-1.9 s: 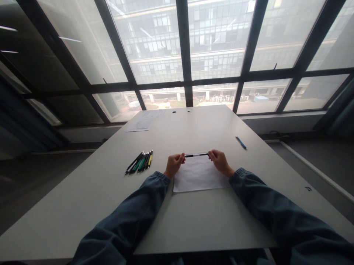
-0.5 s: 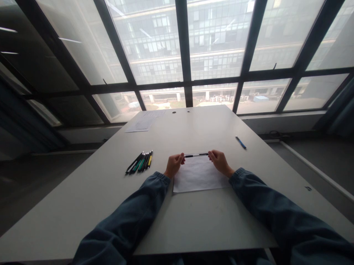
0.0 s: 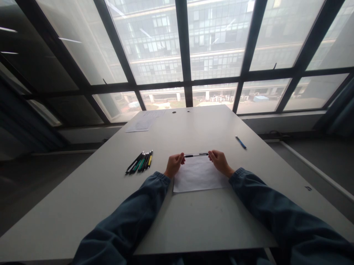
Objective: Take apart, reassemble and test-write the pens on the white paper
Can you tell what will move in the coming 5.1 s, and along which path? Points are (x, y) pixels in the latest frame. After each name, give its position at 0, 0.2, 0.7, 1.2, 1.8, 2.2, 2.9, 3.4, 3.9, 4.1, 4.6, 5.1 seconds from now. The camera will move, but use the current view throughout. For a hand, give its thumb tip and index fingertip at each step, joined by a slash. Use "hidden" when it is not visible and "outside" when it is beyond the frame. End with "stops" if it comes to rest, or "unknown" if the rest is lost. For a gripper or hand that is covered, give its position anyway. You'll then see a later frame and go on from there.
left hand: (183, 153)/(184, 162) (184, 153)/(184, 163) (184, 153)/(185, 163) (184, 153)/(185, 163) (184, 154)/(185, 163) (187, 156)/(186, 162) (186, 155)/(186, 164) (186, 155)/(185, 165) (186, 155)/(185, 166) (185, 155)/(185, 166) (186, 156)/(187, 160) (187, 157)/(188, 154)

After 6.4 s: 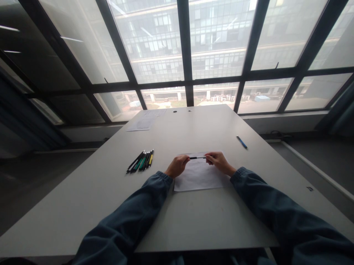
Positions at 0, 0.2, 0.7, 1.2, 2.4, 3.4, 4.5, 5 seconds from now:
left hand: (190, 159)/(190, 162) (188, 158)/(188, 165) (190, 158)/(190, 153) (190, 157)/(189, 160) (191, 158)/(190, 159) (192, 159)/(190, 156) (190, 158)/(190, 155) (189, 157)/(189, 158)

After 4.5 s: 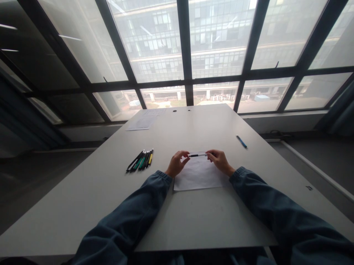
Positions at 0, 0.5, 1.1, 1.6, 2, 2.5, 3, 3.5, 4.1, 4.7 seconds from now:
clear pen with black grip: (201, 155) (201, 155) (201, 155) (201, 155) (200, 155) (200, 156) (200, 157) (204, 155) (207, 151) (212, 147)
left hand: (190, 158)/(190, 155) (189, 156)/(189, 157) (189, 156)/(189, 158) (191, 159)/(192, 156) (190, 158)/(191, 157) (189, 157)/(191, 157) (189, 156)/(189, 157) (187, 155)/(187, 156) (183, 152)/(183, 153) (181, 151)/(181, 151)
right hand: (207, 153)/(206, 154) (207, 154)/(206, 155) (207, 155)/(206, 155) (207, 154)/(205, 155) (207, 154)/(206, 155) (206, 156)/(204, 155) (204, 159)/(202, 157) (206, 155)/(205, 156) (211, 152)/(209, 151) (214, 149)/(213, 148)

